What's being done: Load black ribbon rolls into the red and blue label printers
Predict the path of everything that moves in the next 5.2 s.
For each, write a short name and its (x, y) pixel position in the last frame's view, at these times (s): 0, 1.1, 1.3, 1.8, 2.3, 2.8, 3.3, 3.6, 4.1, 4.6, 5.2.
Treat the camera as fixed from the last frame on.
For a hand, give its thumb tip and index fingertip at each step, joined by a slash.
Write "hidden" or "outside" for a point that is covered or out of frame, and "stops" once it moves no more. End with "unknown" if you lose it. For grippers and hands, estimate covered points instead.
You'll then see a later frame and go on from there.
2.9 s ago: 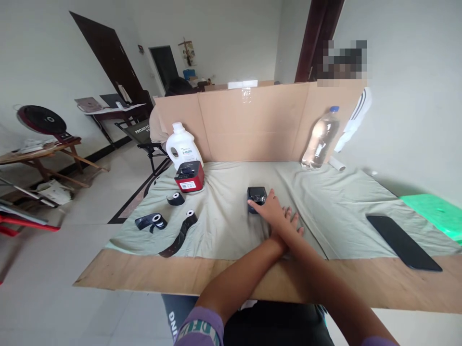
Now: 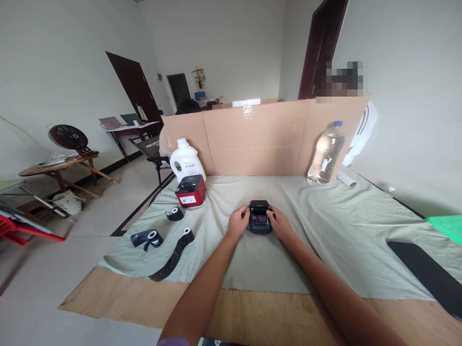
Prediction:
black ribbon roll with long wide tail: (187, 235) (187, 235) (187, 235) (187, 235) (187, 235) (187, 235) (187, 235) (187, 235) (184, 234) (248, 211) (258, 210)
thin black ribbon roll: hidden hidden hidden (261, 203) (259, 208) (256, 192) (200, 204) (191, 212) stops
right hand: (268, 212)/(266, 205) (268, 209)/(264, 204) (264, 209)/(260, 209) (264, 202)/(259, 204) (263, 213)/(260, 208) (257, 193)/(257, 191) (202, 206)/(199, 204) (192, 217)/(193, 210) (187, 237)/(184, 234) (249, 206)/(247, 212) (261, 206)/(255, 204)

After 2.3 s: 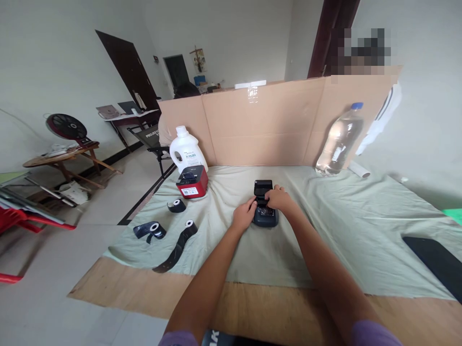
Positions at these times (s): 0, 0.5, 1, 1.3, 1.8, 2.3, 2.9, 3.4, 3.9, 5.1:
dark blue label printer: (265, 211) (265, 209) (266, 209) (266, 208) (266, 208) (268, 210) (265, 208) (263, 204) (264, 202) (264, 212)
black ribbon roll with long wide tail: (190, 228) (190, 228) (190, 228) (190, 228) (187, 226) (253, 204) (263, 202) (265, 205) (265, 202) hidden
thin black ribbon roll: (264, 200) (262, 184) (202, 195) (193, 204) stops
right hand: (268, 205)/(265, 199) (263, 184)/(263, 182) (204, 198)/(201, 196) (194, 209)/(195, 202) (190, 229)/(187, 226) (255, 198)/(252, 204) (267, 197)/(260, 195) (267, 200)/(266, 199) (268, 189)/(265, 181) (264, 204)/(263, 194)

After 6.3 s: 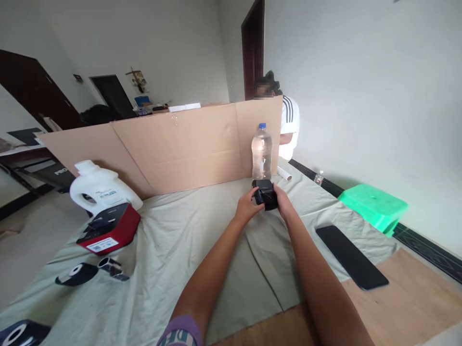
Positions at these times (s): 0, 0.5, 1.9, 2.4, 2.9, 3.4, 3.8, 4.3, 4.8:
red label printer with black lid: (110, 229) (110, 229) (117, 220) (179, 213) (194, 245) (193, 247) stops
left hand: (263, 204)/(259, 187) (268, 204)/(267, 192) (97, 224)/(96, 219) (149, 226)/(156, 213) (164, 267)/(170, 253) (166, 269)/(169, 257) (164, 266)/(170, 255) (164, 255)/(171, 259) (166, 253)/(169, 261)
right hand: (273, 181)/(266, 184) (277, 185)/(269, 192) (103, 235)/(137, 203) (167, 233)/(199, 198) (191, 271)/(215, 226) (190, 274)/(211, 229) (192, 273)/(208, 233) (193, 273)/(206, 236) (193, 273)/(204, 237)

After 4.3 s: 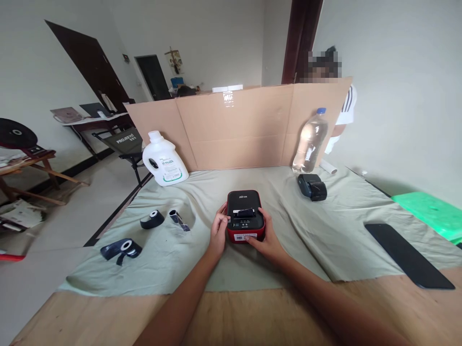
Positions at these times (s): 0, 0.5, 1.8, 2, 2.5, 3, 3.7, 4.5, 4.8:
red label printer with black lid: (245, 216) (245, 221) (242, 222) (241, 223) (236, 225) (235, 220) (231, 222) (241, 219) (245, 219)
thin black ribbon roll: (174, 216) (174, 216) (174, 216) (174, 216) (174, 216) (174, 216) (174, 215) (247, 206) (243, 208)
black ribbon roll with white core and narrow tail: hidden hidden hidden hidden (239, 200) (151, 232) (158, 234) stops
left hand: (226, 217)/(229, 222) (226, 216)/(227, 223) (224, 219)/(229, 210) (225, 219)/(229, 210) (224, 220)/(229, 210) (224, 219)/(229, 210) (222, 221)/(229, 210) (228, 224)/(229, 210) (240, 233)/(244, 219)
right hand: (248, 236)/(259, 209) (248, 236)/(258, 210) (258, 205)/(251, 203) (248, 206)/(242, 208) (241, 205)/(242, 205) (158, 236)/(146, 236) (173, 216)/(170, 211) (251, 205)/(249, 202) (248, 208)/(245, 208)

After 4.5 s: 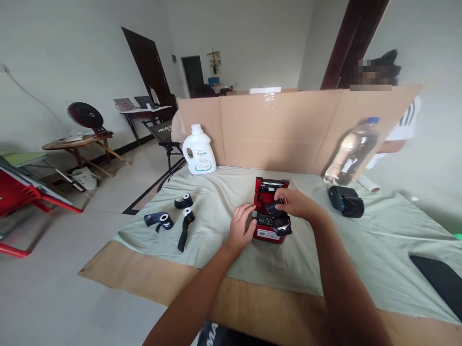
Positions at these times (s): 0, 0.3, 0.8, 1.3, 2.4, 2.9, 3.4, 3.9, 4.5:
left hand: (254, 220)/(257, 207) (265, 231)/(271, 218) (266, 232)/(274, 220) (269, 232)/(275, 220) (250, 215)/(257, 209) (251, 216)/(256, 207) (253, 211)/(259, 207) (257, 206)/(255, 193) (257, 208)/(257, 194)
right hand: (279, 206)/(277, 203) (274, 210)/(271, 208) (274, 208)/(269, 207) (289, 181)/(288, 181) (286, 212)/(284, 197) (287, 214)/(285, 199) stops

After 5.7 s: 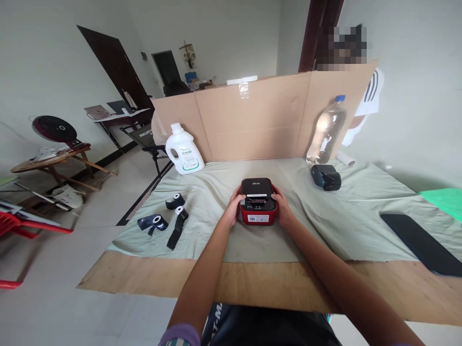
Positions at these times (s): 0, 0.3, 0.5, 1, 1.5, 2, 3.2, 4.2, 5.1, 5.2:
red label printer with black lid: (257, 202) (258, 203) (257, 203) (258, 201) (258, 201) (259, 203) (258, 201) (232, 182) (191, 174) (191, 173)
left hand: (245, 195)/(244, 183) (241, 186)/(246, 183) (240, 185)/(241, 180) (253, 188)/(252, 187) (258, 191)/(256, 187) (255, 197)/(260, 195) (242, 188)/(245, 181) (221, 181)/(220, 169) (182, 170)/(181, 165) (182, 169)/(178, 163)
right hand: (271, 193)/(269, 183) (275, 188)/(272, 180) (276, 184)/(275, 175) (269, 170)/(267, 165) (271, 166)/(267, 163) (272, 167)/(270, 168) (271, 186)/(264, 178) (235, 201)/(240, 174) unknown

